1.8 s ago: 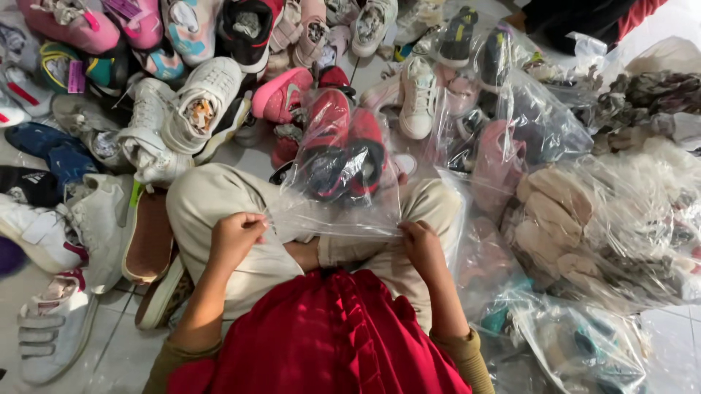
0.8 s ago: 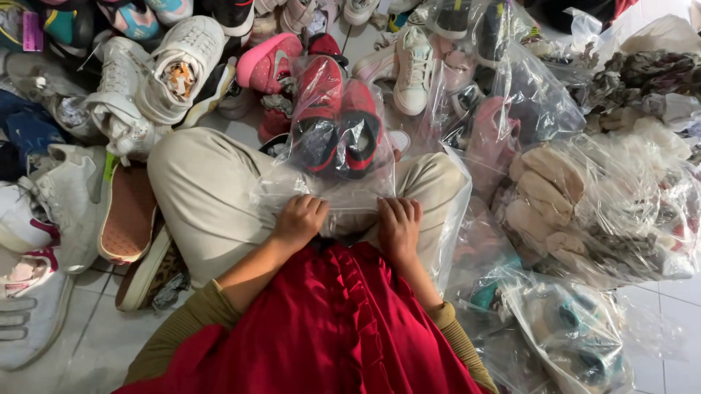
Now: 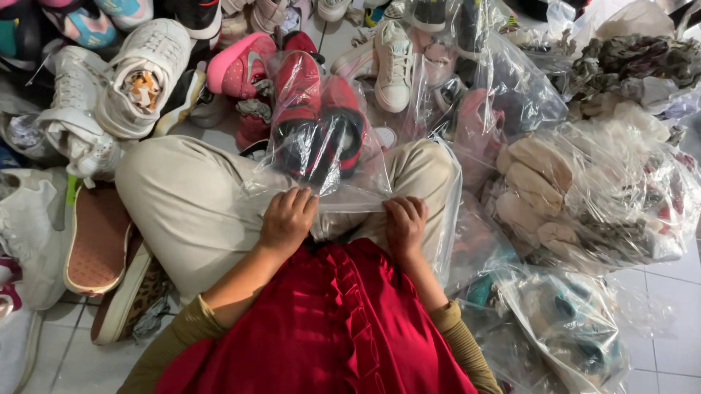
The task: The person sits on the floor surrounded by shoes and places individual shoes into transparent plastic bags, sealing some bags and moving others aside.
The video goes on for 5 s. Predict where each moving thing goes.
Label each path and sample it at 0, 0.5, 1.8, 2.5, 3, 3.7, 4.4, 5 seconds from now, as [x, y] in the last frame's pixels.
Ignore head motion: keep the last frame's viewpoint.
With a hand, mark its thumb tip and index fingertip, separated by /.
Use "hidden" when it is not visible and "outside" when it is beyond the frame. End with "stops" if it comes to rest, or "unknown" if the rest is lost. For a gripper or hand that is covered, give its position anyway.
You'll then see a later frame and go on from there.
left hand: [313, 198]/[314, 199] [314, 206]/[314, 201] [369, 194]/[365, 189] [368, 187]/[365, 189] [369, 189]/[366, 188] [364, 196]/[361, 186] [367, 197]/[368, 184] [376, 189]/[371, 186]
right hand: [388, 203]/[385, 203] [395, 207]/[390, 201] [393, 182]/[391, 178] [397, 180]/[395, 179] [392, 180]/[392, 181] stops

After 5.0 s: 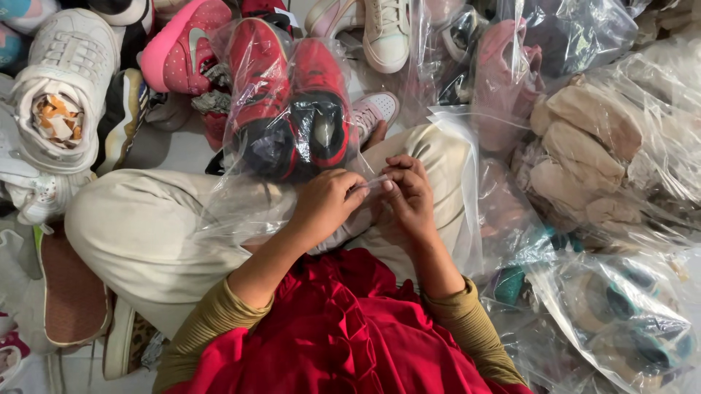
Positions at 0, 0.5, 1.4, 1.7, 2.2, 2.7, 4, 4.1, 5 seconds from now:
left hand: [367, 192]/[362, 187] [367, 194]/[363, 191] [366, 196]/[361, 196] [367, 195]/[363, 196] [366, 196]/[361, 195] [356, 200]/[352, 194] [349, 199]/[345, 195] [349, 198]/[345, 195] [345, 199]/[341, 203]
right hand: [384, 182]/[383, 181] [382, 184]/[384, 183] [382, 184]/[382, 185] [382, 185]/[383, 186] [373, 193]/[374, 188] [377, 188]/[379, 185] [373, 191]/[380, 181] [373, 193]/[382, 174] [365, 192]/[370, 189]

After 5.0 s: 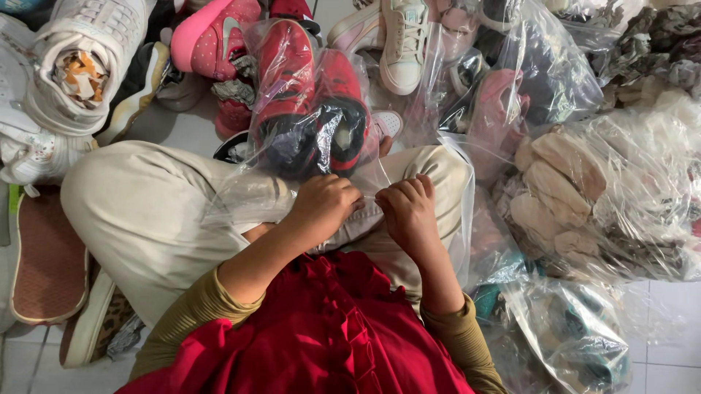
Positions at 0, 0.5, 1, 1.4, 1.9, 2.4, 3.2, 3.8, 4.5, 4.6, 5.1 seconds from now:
left hand: [353, 203]/[349, 206] [358, 208]/[350, 205] [355, 209]/[349, 206] [357, 206]/[348, 207] [353, 204]/[346, 209] [353, 203]/[347, 210] [349, 203]/[344, 208] [347, 205]/[344, 209] [338, 201]/[335, 207] stops
right hand: [376, 198]/[381, 196] [373, 197]/[379, 198] [375, 200]/[380, 201] [375, 202]/[380, 201] [369, 199]/[375, 199] [369, 198]/[375, 199] [365, 200]/[369, 199] [363, 201]/[369, 201] [365, 207]/[369, 197] [366, 206]/[368, 193] [358, 200]/[363, 198]

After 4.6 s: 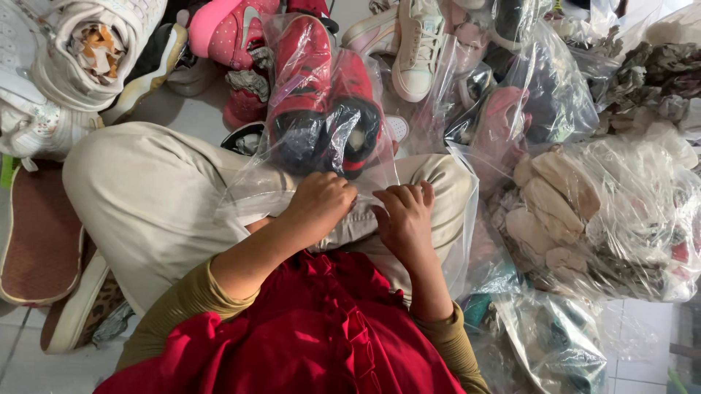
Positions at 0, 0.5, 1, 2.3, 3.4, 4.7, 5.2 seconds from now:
left hand: [345, 201]/[342, 206] [344, 199]/[342, 207] [344, 199]/[341, 210] [335, 200]/[332, 206] [319, 194]/[318, 202] [316, 206]/[311, 197] [317, 201]/[308, 201]
right hand: [373, 207]/[377, 194] [366, 201]/[372, 199] [366, 201]/[372, 201] [360, 200]/[363, 200] [357, 203]/[362, 191] [337, 200]/[340, 191] [330, 196]/[336, 195]

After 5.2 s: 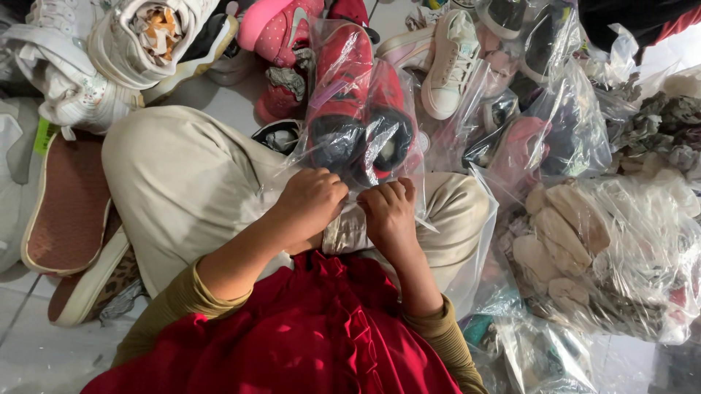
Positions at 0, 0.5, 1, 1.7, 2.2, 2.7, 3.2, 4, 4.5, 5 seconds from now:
left hand: [341, 203]/[333, 202] [340, 206]/[331, 204] [340, 197]/[330, 202] [326, 203]/[319, 201] [326, 196]/[318, 199] [327, 198]/[318, 202] [327, 196]/[320, 201] stops
right hand: [357, 200]/[363, 199] [361, 197]/[366, 198] [348, 197]/[351, 195] [354, 196]/[359, 198] [338, 196]/[343, 195] [335, 195]/[342, 197] [338, 194]/[343, 194] [339, 195]/[344, 197] [335, 196]/[338, 188] [332, 195]/[337, 197]

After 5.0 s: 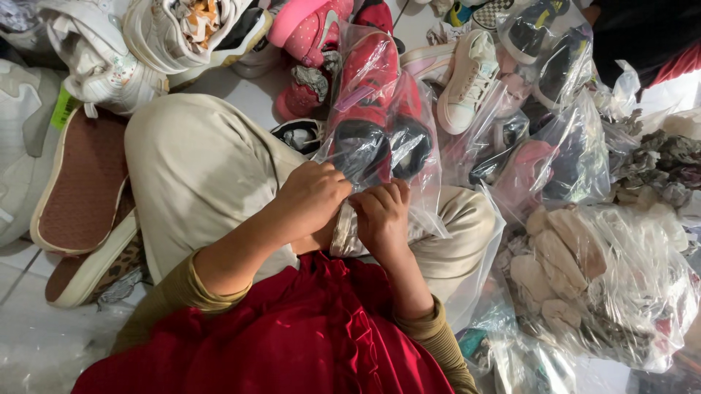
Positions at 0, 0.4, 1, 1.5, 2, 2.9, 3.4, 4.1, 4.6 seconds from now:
left hand: [343, 195]/[333, 202] [337, 203]/[333, 197] [331, 199]/[320, 199] [328, 194]/[316, 201] [326, 195]/[322, 184] [325, 198]/[319, 189] [327, 197]/[315, 191] [324, 195]/[310, 183] [324, 190]/[313, 183]
right hand: [349, 198]/[353, 200] [354, 196]/[357, 196] [333, 195]/[337, 197] [334, 196]/[340, 197] [346, 194]/[349, 192] [335, 196]/[342, 195] [332, 197]/[336, 194] [329, 198]/[333, 187] [329, 192]/[332, 191]

